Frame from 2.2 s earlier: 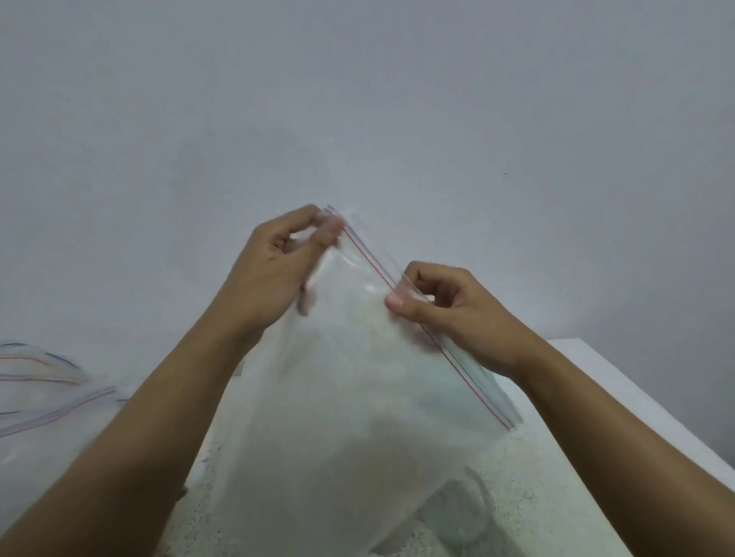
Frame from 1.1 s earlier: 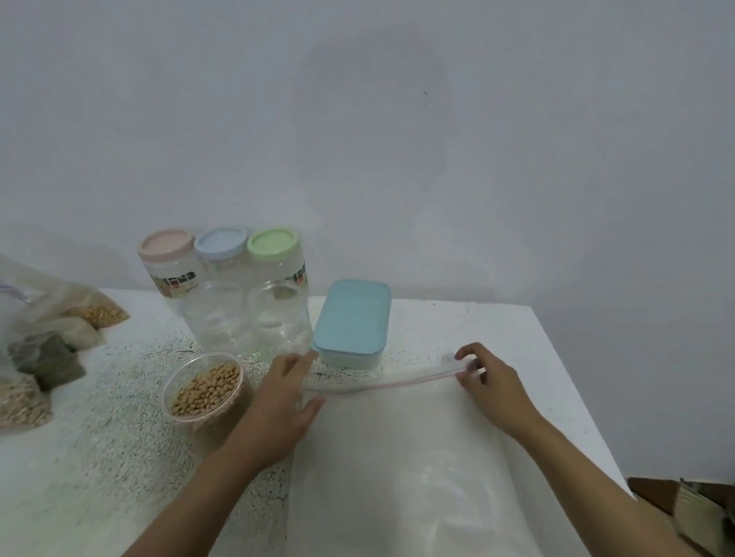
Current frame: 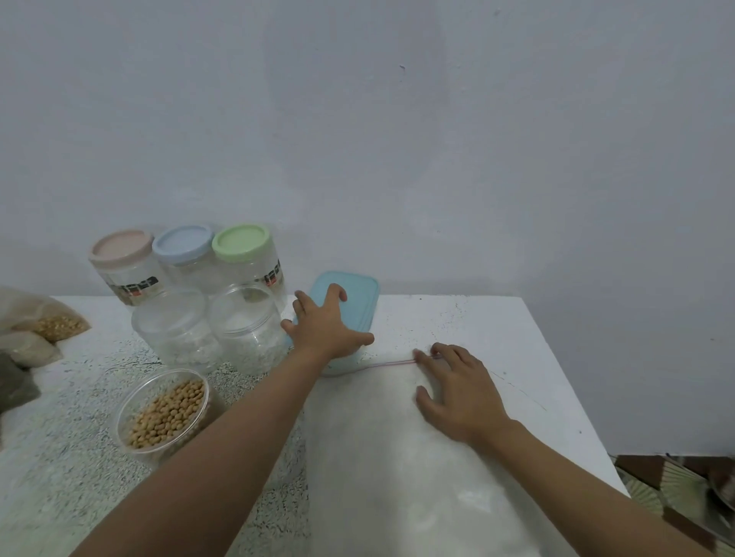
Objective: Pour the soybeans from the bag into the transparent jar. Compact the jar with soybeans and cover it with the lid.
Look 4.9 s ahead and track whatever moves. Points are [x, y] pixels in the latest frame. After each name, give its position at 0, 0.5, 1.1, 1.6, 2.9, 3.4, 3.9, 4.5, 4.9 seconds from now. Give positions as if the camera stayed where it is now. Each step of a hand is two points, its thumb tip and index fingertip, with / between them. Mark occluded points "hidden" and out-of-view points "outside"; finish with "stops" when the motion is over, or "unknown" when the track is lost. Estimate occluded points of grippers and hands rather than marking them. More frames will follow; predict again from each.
rectangular box with blue lid: [345, 312] [392, 352] [376, 374] [367, 369] stops
clear jar of soybeans: [170, 421] [170, 421] [170, 421] [170, 421] [113, 419] [119, 421] [120, 420] [116, 420] [123, 419]
clear round jar lid: [270, 451] [270, 451] [270, 451] [270, 451] [92, 383] [88, 402] [105, 399] stops
left hand: [369, 338]/[343, 306] [353, 395]/[391, 332] [354, 413]/[380, 365] [214, 391]/[223, 357] [118, 450]/[120, 364] [123, 457]/[129, 375] [125, 449]/[129, 371] [123, 450]/[126, 369] [127, 455]/[132, 378]
right hand: [420, 387]/[421, 357] [422, 382]/[425, 356] [459, 369]/[446, 355] [306, 384]/[300, 382] [48, 417]/[90, 363] [63, 450]/[38, 385] [13, 399]/[139, 350] [47, 441]/[67, 375] [45, 450]/[66, 383]

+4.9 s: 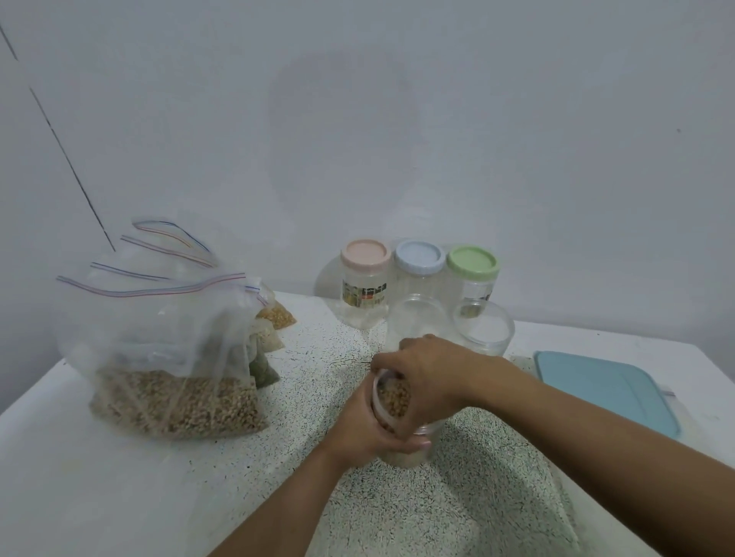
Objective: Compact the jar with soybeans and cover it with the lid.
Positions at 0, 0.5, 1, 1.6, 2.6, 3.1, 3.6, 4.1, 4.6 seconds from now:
clear jar of soybeans: [403, 413] [404, 415] [406, 414] [402, 415] [403, 414] [356, 384] [348, 334] [351, 329] [355, 333]
clear round jar lid: [407, 394] [405, 398] [409, 393] [407, 396] [408, 396] [355, 366] [349, 318] [352, 313] [355, 311]
clear plastic jar: [417, 323] [417, 323] [417, 323] [417, 323] [417, 323] [417, 323] [417, 323] [403, 333] [406, 392]
clear round jar lid: [418, 315] [418, 315] [418, 315] [418, 315] [418, 315] [418, 315] [418, 315] [408, 314] [411, 367]
left hand: [415, 447]/[401, 376] [414, 449]/[402, 379] [414, 446]/[402, 375] [410, 448]/[402, 378] [418, 443]/[395, 372] [366, 403]/[343, 344] [350, 359]/[341, 307] [363, 353]/[345, 303] [348, 362]/[329, 339]
right hand: [389, 432]/[371, 373] [421, 435]/[367, 376] [371, 389]/[430, 375] [395, 421]/[379, 368] [380, 430]/[377, 362] [358, 395]/[357, 350] [339, 338]/[355, 313] [383, 301]/[391, 299] [380, 358]/[394, 352]

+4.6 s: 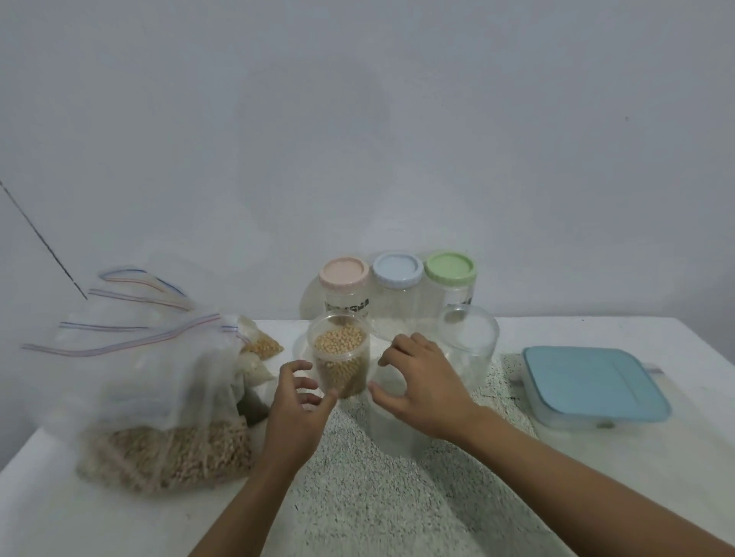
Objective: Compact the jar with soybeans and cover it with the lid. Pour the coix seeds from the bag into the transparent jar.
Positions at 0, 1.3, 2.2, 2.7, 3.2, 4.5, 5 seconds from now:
clear plastic jar: [400, 411] [414, 460] [414, 449] [443, 438] [431, 437] stops
clear round jar lid: [402, 385] [416, 433] [486, 387] [500, 447] hidden hidden [502, 456]
left hand: [338, 389]/[316, 368] [428, 473]/[424, 409] [428, 490]/[398, 412] [473, 488]/[425, 392] [272, 381]/[274, 377] [120, 347]/[129, 341] [153, 332]/[149, 347]
right hand: [369, 382]/[383, 372] [377, 456]/[370, 402] [466, 416]/[476, 357] [483, 470]/[494, 444] [377, 372]/[379, 374] [177, 338]/[174, 331] [176, 332]/[189, 301]

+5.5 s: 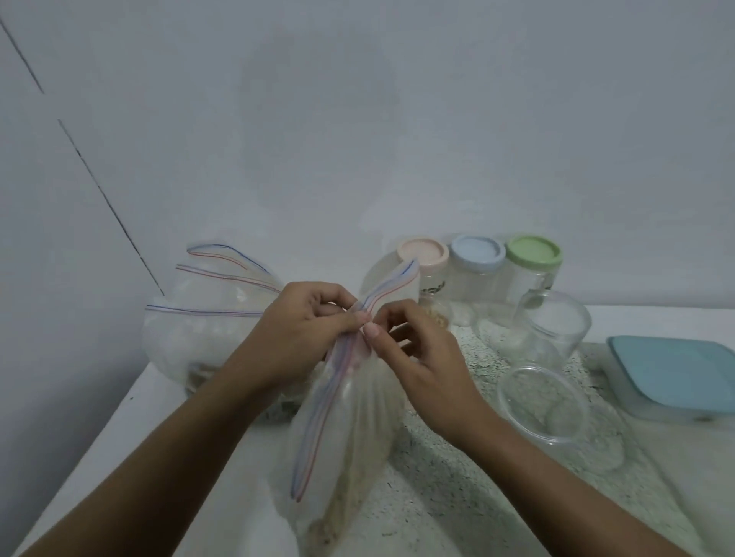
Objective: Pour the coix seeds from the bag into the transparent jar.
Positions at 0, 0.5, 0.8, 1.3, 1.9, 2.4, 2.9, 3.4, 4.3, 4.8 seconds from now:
zip bag of coix seeds: [345, 425] [450, 463] [447, 466] [428, 439] [424, 453] [454, 441] [422, 407] [403, 393] [399, 395] [402, 331]
left hand: [363, 312]/[365, 325] [423, 352]/[447, 368] [438, 376]/[439, 374] [351, 360]/[353, 391] [363, 357]/[376, 368] [390, 357]/[398, 361] [340, 344]/[354, 349] [334, 328]/[345, 339] [273, 371]/[284, 381] [256, 264]/[267, 273]
right hand: [367, 325]/[373, 330] [429, 366]/[430, 357] [433, 373]/[434, 366] [478, 359]/[461, 323] [406, 324]/[422, 342] [435, 307]/[445, 326] [451, 272]/[454, 293] [441, 262]/[434, 274] [433, 280]/[424, 285] [509, 209]/[488, 211]

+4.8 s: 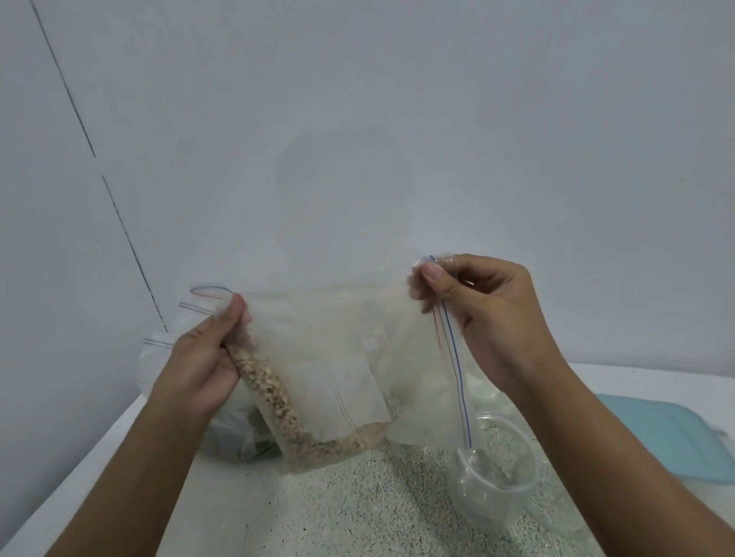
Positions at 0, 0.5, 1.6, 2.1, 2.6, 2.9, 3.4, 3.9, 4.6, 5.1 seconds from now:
zip bag of coix seeds: [350, 368] [399, 347] [439, 344] [446, 340] [452, 339] [452, 340] [451, 339] [452, 338] [443, 329] [442, 327]
left hand: [240, 305]/[247, 312] [296, 255]/[305, 263] [357, 219]/[369, 235] [372, 205]/[379, 220] [382, 199]/[384, 216] [377, 203]/[384, 220] [377, 202]/[385, 218] [384, 200]/[393, 216] [377, 184]/[387, 199] [373, 179]/[381, 195]
right hand: [430, 271]/[418, 271] [505, 260]/[495, 260] [575, 292]/[563, 299] [589, 295]/[581, 305] [593, 296]/[610, 324] [595, 296]/[607, 319] [587, 292]/[604, 314] [591, 290]/[597, 303] [579, 281]/[591, 296] [578, 275]/[592, 291]

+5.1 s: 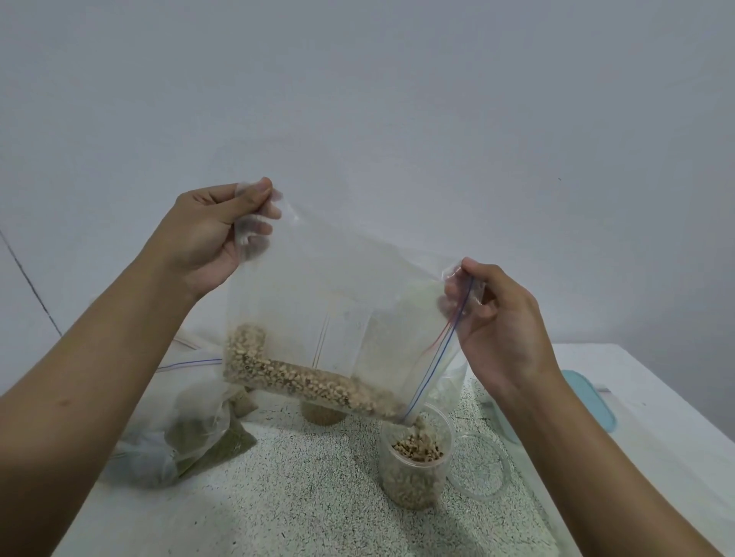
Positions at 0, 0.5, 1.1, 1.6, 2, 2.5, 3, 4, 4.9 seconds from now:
zip bag of coix seeds: [345, 320] [346, 322] [351, 321] [340, 315] [337, 312] [344, 311] [362, 312] [348, 314] [367, 316]
left hand: [269, 182]/[280, 198] [273, 186]/[284, 203] [279, 186]/[291, 203] [269, 172]/[281, 189] [264, 164]/[274, 182] [273, 164]/[284, 182] [298, 173]/[308, 191] [290, 168]/[298, 185] [310, 165]/[317, 184]
right hand: [460, 264]/[467, 278] [460, 269]/[469, 282] [468, 267]/[474, 279] [458, 260]/[464, 269] [456, 254]/[461, 264] [462, 256]/[471, 266] [478, 261]/[485, 270] [465, 268]/[476, 272] [486, 268]/[500, 272]

